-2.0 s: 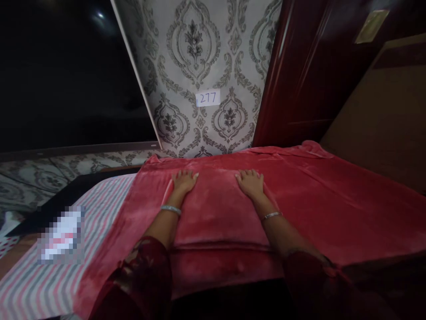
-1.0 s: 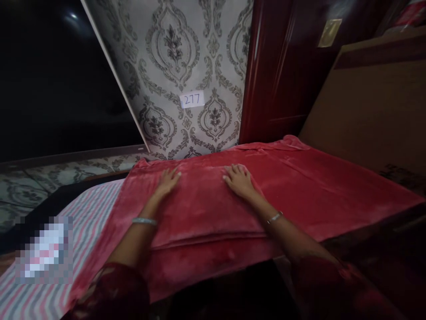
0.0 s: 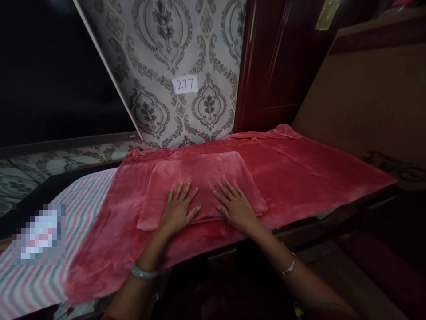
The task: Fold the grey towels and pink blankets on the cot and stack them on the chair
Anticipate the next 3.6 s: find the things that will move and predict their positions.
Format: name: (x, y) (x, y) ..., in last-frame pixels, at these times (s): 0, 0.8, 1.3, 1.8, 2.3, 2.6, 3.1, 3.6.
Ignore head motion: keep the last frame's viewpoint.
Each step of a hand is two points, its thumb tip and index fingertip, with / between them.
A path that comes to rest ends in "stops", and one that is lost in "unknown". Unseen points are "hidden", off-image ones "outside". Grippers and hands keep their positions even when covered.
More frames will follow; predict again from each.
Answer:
left hand: (198, 206)/(198, 189) (213, 212)/(213, 193) (211, 210)/(212, 194) (179, 203)/(174, 188) (172, 200)/(167, 187) (152, 187)/(154, 179) (185, 174)/(182, 163) (184, 173)/(182, 162)
right hand: (217, 206)/(213, 192) (234, 200)/(230, 186) (250, 203)/(242, 193) (217, 202)/(213, 187) (193, 196)/(189, 185) (161, 227)/(150, 208) (161, 225)/(152, 206) (163, 230)/(152, 212)

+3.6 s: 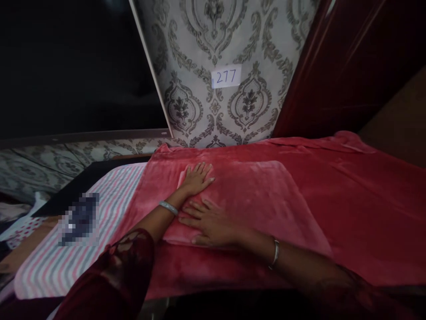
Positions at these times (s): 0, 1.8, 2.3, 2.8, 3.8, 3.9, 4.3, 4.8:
small folded pink blanket: (238, 202) (238, 202) (239, 203) (237, 193) (232, 196) stops
left hand: (213, 178)/(211, 165) (198, 177)/(191, 166) (189, 197)/(187, 196) (182, 187)/(177, 182) unknown
right hand: (189, 248)/(178, 220) (266, 183)/(270, 170) (288, 196)/(282, 186) (296, 183)/(294, 159) (299, 213)/(290, 196) (298, 216)/(291, 197) (298, 216)/(296, 190) (249, 240)/(240, 217)

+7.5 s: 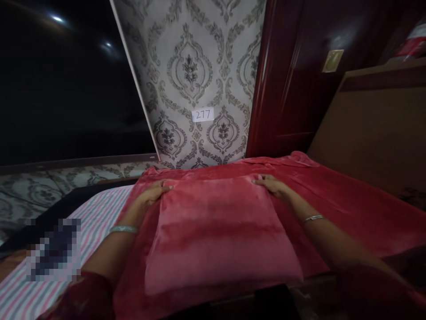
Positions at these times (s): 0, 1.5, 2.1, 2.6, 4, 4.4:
small folded pink blanket: (216, 227) (214, 208) stops
left hand: (175, 183)/(174, 183) (201, 199)/(192, 187) (195, 195)/(188, 186) (212, 227)/(208, 206) (157, 228)/(151, 212) (163, 242)/(155, 215)
right hand: (248, 181)/(250, 181) (228, 197)/(230, 186) (232, 195)/(234, 185) (225, 218)/(224, 202) (279, 218)/(274, 202) (268, 230)/(271, 204)

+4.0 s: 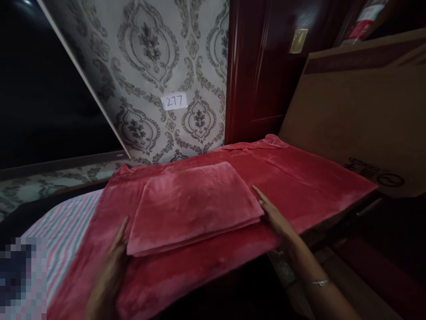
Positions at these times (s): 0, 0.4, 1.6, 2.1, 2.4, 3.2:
small folded pink blanket: (192, 204) (194, 203) (201, 225) (200, 224) (198, 217) (195, 215)
left hand: (134, 236)/(126, 218) (145, 247)/(132, 221) (155, 193)/(153, 198) (154, 186)/(150, 191) (154, 182)/(151, 187) (187, 198)/(182, 186)
right hand: (257, 201)/(251, 187) (248, 214)/(249, 190) (232, 173)/(231, 185) (227, 173)/(228, 172) (225, 168)/(225, 168) (199, 189)/(201, 177)

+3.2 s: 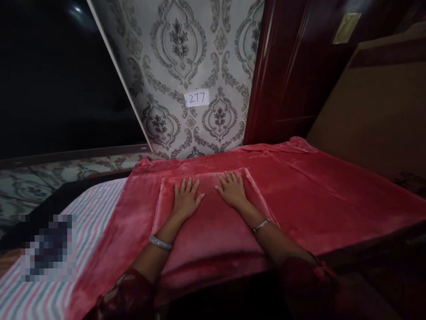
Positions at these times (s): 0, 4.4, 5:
small folded pink blanket: (210, 213) (205, 209) (387, 233)

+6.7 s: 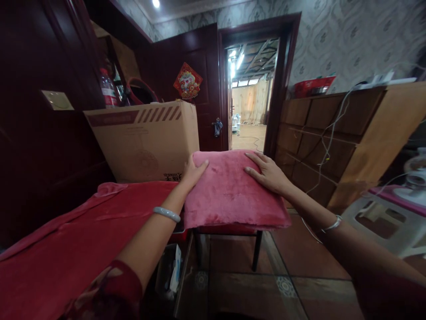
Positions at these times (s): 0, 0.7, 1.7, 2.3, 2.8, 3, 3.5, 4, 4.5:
large pinkish-red fleece blanket: (60, 249) (60, 249) (60, 249) (60, 249) (60, 249) (60, 249) (60, 249) (60, 249) outside
left hand: (208, 162)/(199, 154) (215, 162)/(211, 149) outside unknown
right hand: (244, 169)/(244, 155) (242, 170)/(242, 153) outside outside outside outside outside outside outside

